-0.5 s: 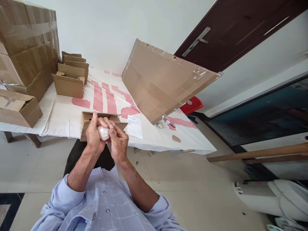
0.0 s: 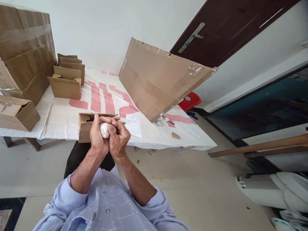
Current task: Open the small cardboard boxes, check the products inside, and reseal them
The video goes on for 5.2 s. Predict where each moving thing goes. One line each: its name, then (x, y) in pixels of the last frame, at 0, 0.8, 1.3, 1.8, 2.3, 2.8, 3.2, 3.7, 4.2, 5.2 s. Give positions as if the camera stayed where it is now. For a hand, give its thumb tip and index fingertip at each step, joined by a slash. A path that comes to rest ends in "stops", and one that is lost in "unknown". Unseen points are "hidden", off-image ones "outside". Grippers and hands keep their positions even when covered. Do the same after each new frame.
crumpled ball of clear tape: (105, 130) (111, 126) (103, 129) (108, 125) (103, 123) (107, 130) (105, 130) (111, 130) (113, 133) (122, 131)
left hand: (94, 109)/(108, 125) (98, 108)/(113, 117) (88, 105)/(107, 125) (114, 120)/(117, 119) (101, 108)/(105, 119) (111, 113)/(106, 125) (109, 114)/(105, 127) (103, 114)/(118, 117) (109, 118)/(122, 130) (127, 118)/(127, 135)
right hand: (109, 124)/(108, 129) (121, 125)/(107, 125) (119, 128)/(104, 135) (112, 126)/(107, 129) (115, 130)/(108, 134) (121, 130)/(116, 136) (116, 132)/(112, 137) (115, 131)/(109, 133) (118, 134)/(108, 135) (119, 133)/(111, 132)

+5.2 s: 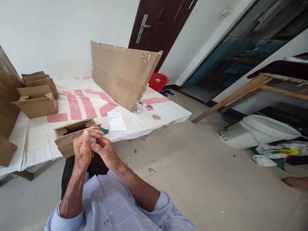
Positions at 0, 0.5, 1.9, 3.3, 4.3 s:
crumpled ball of clear tape: (92, 141) hidden (130, 112) (108, 141) (126, 115)
small open cardboard box: (73, 138) (73, 138) (73, 138) (73, 138) (82, 139)
left hand: (89, 129)/(99, 142) (105, 132)/(108, 140) (57, 134)/(56, 132) (109, 140)/(108, 135) (67, 140)/(66, 134)
right hand: (89, 144)/(87, 143) (96, 147)/(94, 137) (126, 110)/(128, 110) (110, 150)/(105, 136) (108, 115)/(106, 112)

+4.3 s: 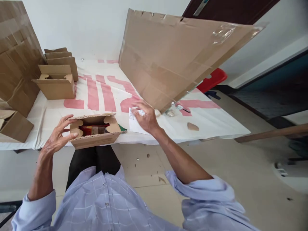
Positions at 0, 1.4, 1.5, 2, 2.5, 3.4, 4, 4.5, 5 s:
small open cardboard box: (95, 132) (89, 128) (88, 126) (88, 126) (89, 126) (84, 129) stops
red snack packet: (93, 130) (83, 129) (81, 125) (80, 126) (77, 104) (73, 76) (78, 85) (78, 85) (73, 56)
left hand: (79, 133)/(79, 124) (77, 145)/(68, 115) (74, 142)/(66, 112) (73, 139)/(65, 110) (74, 138)/(64, 107) (68, 90)/(70, 79) (77, 94)/(74, 86) (77, 94)/(74, 86) (72, 76)/(67, 63)
right hand: (131, 110)/(129, 106) (92, 124)/(94, 127) (94, 114)/(94, 120) (90, 128)/(91, 125) (85, 106)/(88, 105) (76, 63)/(80, 71) (82, 77)/(84, 84) (83, 77)/(84, 83) (83, 52)/(80, 59)

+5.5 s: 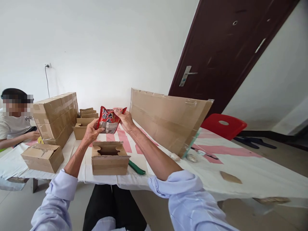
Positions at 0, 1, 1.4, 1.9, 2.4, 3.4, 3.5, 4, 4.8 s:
small open cardboard box: (110, 159) (110, 159) (110, 159) (113, 153) (103, 141) (88, 136) (88, 137) (86, 137) (86, 131)
red snack packet: (109, 120) (104, 123) (87, 126) (91, 137) (92, 132) hidden hidden hidden hidden
green utility knife: (136, 167) (136, 167) (136, 167) (136, 167) (136, 167) (134, 163) (134, 161) stops
left hand: (106, 129)/(104, 120) (103, 133)/(100, 129) (83, 133)/(82, 129) (87, 136)/(88, 135) (83, 130)/(82, 129) (92, 143)/(90, 148) (92, 143)/(90, 148) (90, 142)/(88, 147) (90, 138)/(88, 143)
right hand: (114, 109)/(113, 111) (110, 115)/(112, 120) (116, 149)/(117, 144) (119, 152)/(118, 150) (108, 138)/(114, 140) (134, 162)/(134, 160) (134, 165)/(134, 162) stops

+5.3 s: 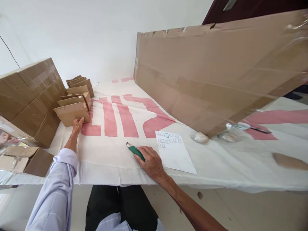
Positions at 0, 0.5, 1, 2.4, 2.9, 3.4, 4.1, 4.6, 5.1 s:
small taped cardboard box: (25, 160) (25, 160) (25, 160) (25, 160) (46, 161) (89, 160) (108, 167) (115, 165) (121, 162)
green utility knife: (136, 151) (135, 152) (137, 157) (138, 157) (139, 157) (137, 155) (138, 158) (141, 185) (141, 185)
left hand: (85, 116)/(84, 119) (93, 133)/(91, 131) (81, 174)/(82, 168) (2, 177)/outside (24, 166)/(19, 162) (70, 175)/(66, 151) (88, 189)/(81, 163) (99, 202)/(82, 156) (108, 204)/(90, 158)
right hand: (135, 153)/(134, 150) (134, 153)/(133, 148) (137, 158)/(137, 154) (140, 159)/(139, 154) (140, 159)/(139, 154) (139, 157)/(137, 153) (134, 154)/(134, 149) (130, 157)/(129, 147) (137, 157)/(136, 149)

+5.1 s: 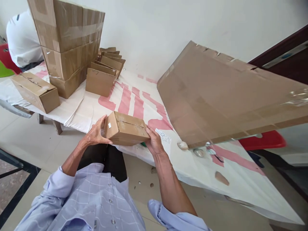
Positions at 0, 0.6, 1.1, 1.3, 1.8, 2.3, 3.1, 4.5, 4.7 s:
small taped cardboard box: (127, 130) (124, 127) (126, 125) (124, 125) (123, 126) (123, 125) hidden (112, 119) (109, 119)
small white sticker: (109, 125) (109, 125) (109, 125) (122, 124) (123, 123) (122, 122) (185, 140) (160, 135) (159, 135)
left hand: (112, 146)/(107, 115) (111, 142)/(108, 113) (117, 143)/(115, 113) (119, 142)/(117, 113) stops
right hand: (145, 128)/(143, 125) (149, 126)/(142, 127) (142, 125)/(142, 118) (128, 126)/(126, 124) (127, 123)/(126, 128) (126, 121)/(125, 127) (186, 138)/(185, 141) (164, 135)/(161, 139) (165, 136)/(160, 137)

